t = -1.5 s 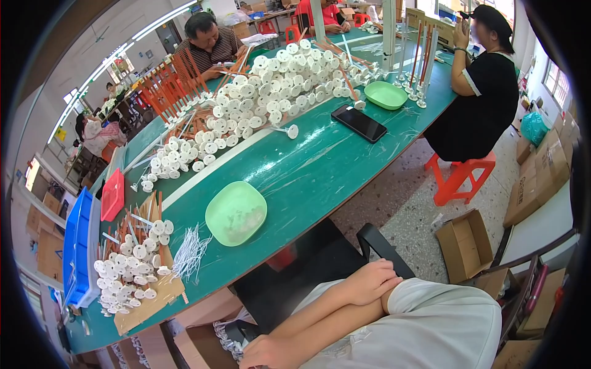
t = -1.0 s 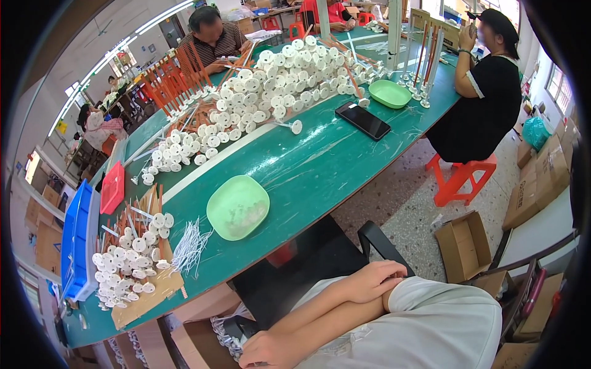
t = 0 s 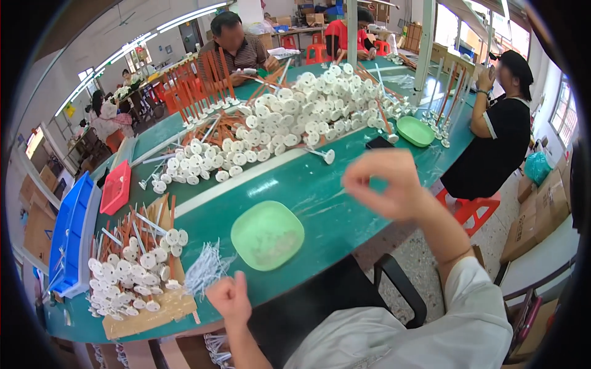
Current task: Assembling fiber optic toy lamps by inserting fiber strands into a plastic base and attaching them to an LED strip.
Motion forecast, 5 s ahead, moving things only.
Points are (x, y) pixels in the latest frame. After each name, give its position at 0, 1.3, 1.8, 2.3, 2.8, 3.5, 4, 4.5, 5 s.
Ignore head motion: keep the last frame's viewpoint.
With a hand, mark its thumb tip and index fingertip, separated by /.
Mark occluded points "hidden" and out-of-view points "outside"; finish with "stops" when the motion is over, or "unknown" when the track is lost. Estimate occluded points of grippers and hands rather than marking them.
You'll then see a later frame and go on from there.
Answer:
LED strip with round white base: (284, 75) (280, 80) (306, 251) (291, 268) (263, 257) (207, 255) (211, 257) (190, 237) (210, 218)
left hand: (237, 278)/(230, 299) (247, 275)/(235, 294) (315, 299)/(319, 276) (294, 303)/(321, 291) (277, 302)/(295, 279) (265, 283)/(265, 279) (267, 285)/(264, 281) (255, 251)/(253, 250) (262, 241)/(260, 239)
right hand: (351, 187)/(352, 183) (295, 68)/(297, 65) (309, 249)/(307, 253) (322, 307)/(325, 304) (312, 302)/(304, 300) (295, 245)/(285, 238) (280, 243)/(272, 234) (278, 244)/(270, 234) (276, 242)/(267, 235)

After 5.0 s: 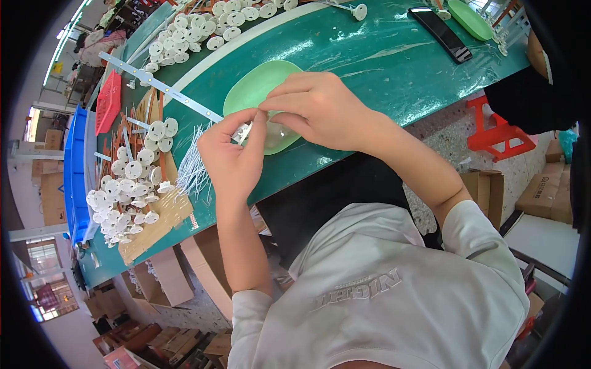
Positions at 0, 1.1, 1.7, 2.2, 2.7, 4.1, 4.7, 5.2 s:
LED strip with round white base: (180, 98) (169, 100) (175, 77) (187, 69) (203, 148) (258, 248) (325, 255) (316, 253)
small clear plastic piece: hidden hidden (277, 107) (333, 70) (353, 190) (361, 212) (362, 238) hidden
left hand: (262, 117)/(260, 113) (253, 119)/(251, 117) (275, 119)/(271, 107) (267, 116)/(259, 109) (342, 183)/(342, 184) (301, 241)/(318, 221) (325, 277)/(368, 226) (333, 271)/(363, 228)
right hand: (280, 117)/(266, 107) (281, 115)/(268, 104) (287, 104)/(284, 100) (345, 76)/(343, 71) (360, 190)/(356, 184) (373, 210)/(375, 208) (370, 234)/(381, 235) (355, 242)/(364, 238)

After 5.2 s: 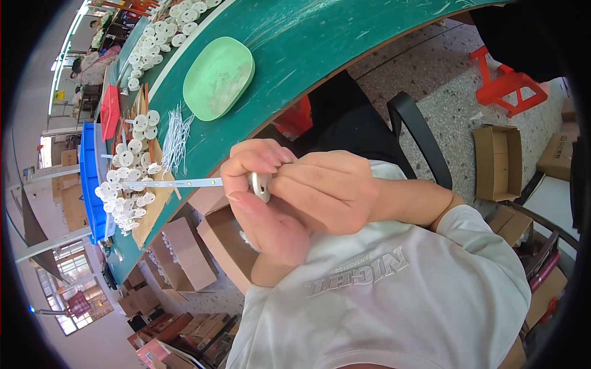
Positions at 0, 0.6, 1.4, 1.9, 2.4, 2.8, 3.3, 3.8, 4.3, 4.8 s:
LED strip with round white base: (194, 183) (202, 175) (134, 232) (87, 213) (76, 201) (76, 201) (76, 201) hidden hidden hidden
LED strip with round white base: hidden hidden hidden hidden hidden hidden outside (168, 9) (178, 102) (199, 122)
left hand: (221, 205)/(268, 164) (198, 222)/(251, 199) (177, 218)/(199, 200) (113, 232)/(102, 223) (167, 258)/(165, 242) (191, 317)/(211, 319) (206, 314)/(220, 308) (249, 142)/(223, 117) (237, 181)/(247, 130) (251, 192)/(260, 141)
right hand: (281, 186)/(277, 177) (283, 199)/(282, 199) (223, 205)/(207, 204) (272, 82)/(266, 79) outside outside outside (225, 68)/(217, 60) (267, 161)/(234, 151) (280, 165)/(259, 163)

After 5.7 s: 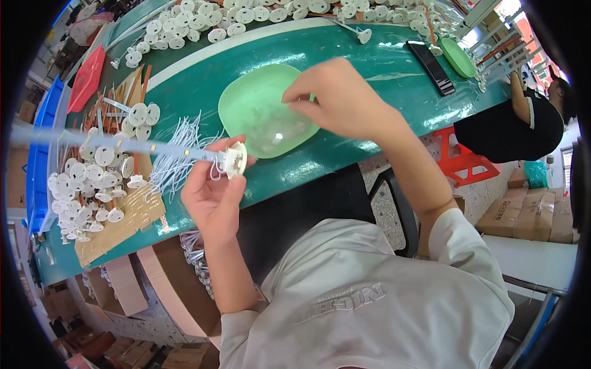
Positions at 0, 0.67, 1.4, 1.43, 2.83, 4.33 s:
LED strip with round white base: (148, 148) (159, 131) (231, 183) (233, 185) (70, 138) (72, 139)
left hand: (242, 179)/(225, 141) (243, 173)/(226, 139) (329, 262)/(313, 190) (329, 265)/(318, 195) (67, 153)/(58, 169) (297, 229)/(291, 179)
right hand: (300, 112)/(297, 107) (297, 105)/(297, 99) (342, 226)/(345, 223) (344, 228)/(347, 226) outside (329, 210)/(325, 208)

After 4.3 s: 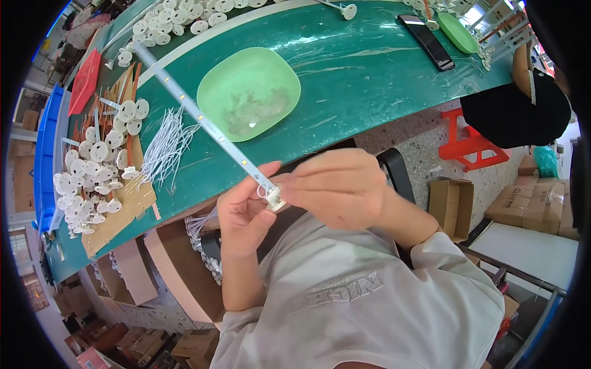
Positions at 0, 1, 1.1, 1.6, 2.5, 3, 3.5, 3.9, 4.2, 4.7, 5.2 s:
LED strip with round white base: (212, 129) (142, 77) (146, 64) (166, 46) (170, 61) (155, 57) (37, 175) (28, 180) (28, 180) hidden hidden
LED strip with round white base: hidden hidden hidden hidden hidden hidden hidden outside outside (246, 76) (212, 141)
small clear plastic piece: hidden hidden (234, 95) (231, 88) (230, 84) (224, 107) hidden hidden hidden hidden hidden
left hand: (270, 212)/(267, 162) (193, 95)/(191, 71) (193, 72)/(193, 52) (188, 62)/(201, 42) (215, 95)/(211, 57) (206, 120)/(213, 71) (51, 200)/(54, 195) (48, 187)/(50, 200) (95, 250)/(100, 237) (270, 170)/(294, 130) (282, 224)/(276, 183)
right hand: (300, 192)/(291, 190) (252, 90)/(253, 84) (245, 90)/(249, 84) (240, 94)/(240, 86) (242, 87)/(240, 83) (239, 109)/(235, 101) (335, 57)/(335, 55) outside outside (306, 173)/(315, 155) (295, 211)/(298, 203)

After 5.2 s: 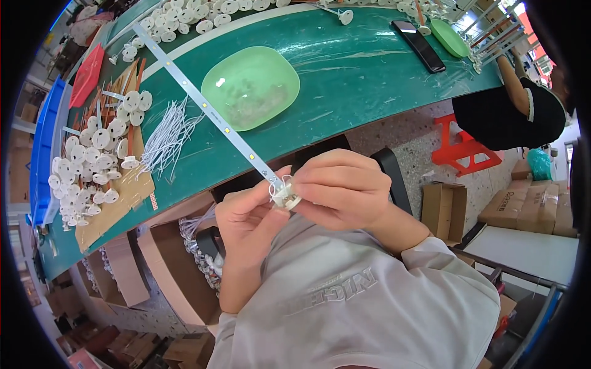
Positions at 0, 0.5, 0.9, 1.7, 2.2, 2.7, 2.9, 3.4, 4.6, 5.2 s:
LED strip with round white base: (220, 122) (215, 116) (193, 106) (205, 105) (210, 110) (206, 104) (170, 95) (151, 98) (185, 124) (199, 150)
left hand: (282, 208)/(277, 169) (276, 200)/(264, 163) (233, 170)/(230, 142) (234, 187)/(243, 145) (247, 192)/(252, 153) (242, 191)/(247, 152) (229, 181)/(226, 144) (205, 152)/(197, 125) (184, 216)/(232, 118) (257, 212)/(251, 131)
right hand: (295, 196)/(300, 184) (290, 181)/(289, 172) (253, 160)/(243, 148) (268, 170)/(258, 163) (279, 177)/(269, 169) (269, 172)/(264, 167) (252, 155)/(246, 151) (260, 83)/(261, 78) (330, 178)/(341, 175) (307, 181)/(310, 173)

